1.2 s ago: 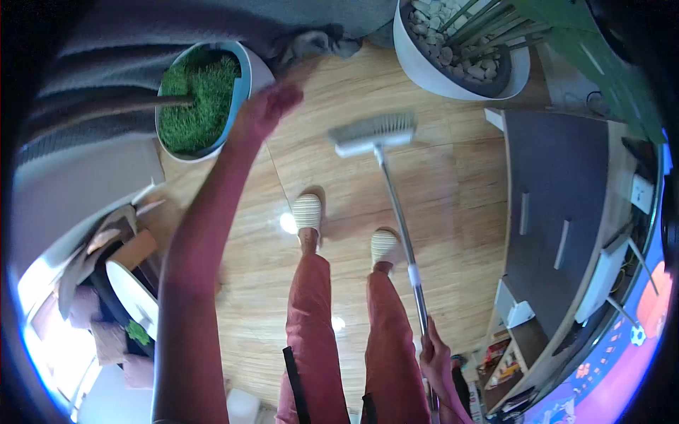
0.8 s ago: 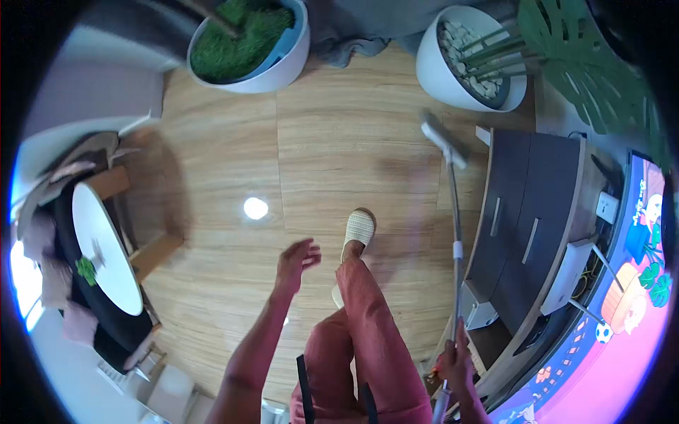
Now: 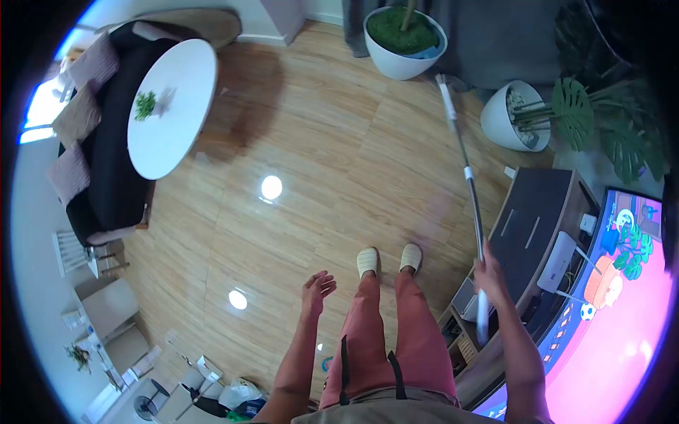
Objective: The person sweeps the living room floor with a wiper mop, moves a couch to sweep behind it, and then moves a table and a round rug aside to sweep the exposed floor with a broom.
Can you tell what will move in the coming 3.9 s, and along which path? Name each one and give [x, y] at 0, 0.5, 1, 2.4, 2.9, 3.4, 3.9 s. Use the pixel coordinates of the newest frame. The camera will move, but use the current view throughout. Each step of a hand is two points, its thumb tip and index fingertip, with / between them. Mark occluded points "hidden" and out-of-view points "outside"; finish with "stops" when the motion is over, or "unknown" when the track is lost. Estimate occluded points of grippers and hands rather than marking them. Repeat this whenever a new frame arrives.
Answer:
white broom with metal handle: [468, 175] [320, 316] [322, 168] [463, 230] [558, 280] [602, 207] [606, 182]
left hand: [322, 274]/[325, 271] [280, 307]/[281, 301] [277, 302]/[279, 297] [297, 270]/[300, 264] [519, 251]/[517, 246] [591, 209]/[587, 207] [614, 161]/[615, 156]
right hand: [474, 262]/[482, 241] [359, 353]/[359, 358] [368, 240]/[365, 220] [465, 297]/[466, 286] [526, 357]/[525, 355] [609, 228]/[605, 224] [611, 175]/[610, 173]

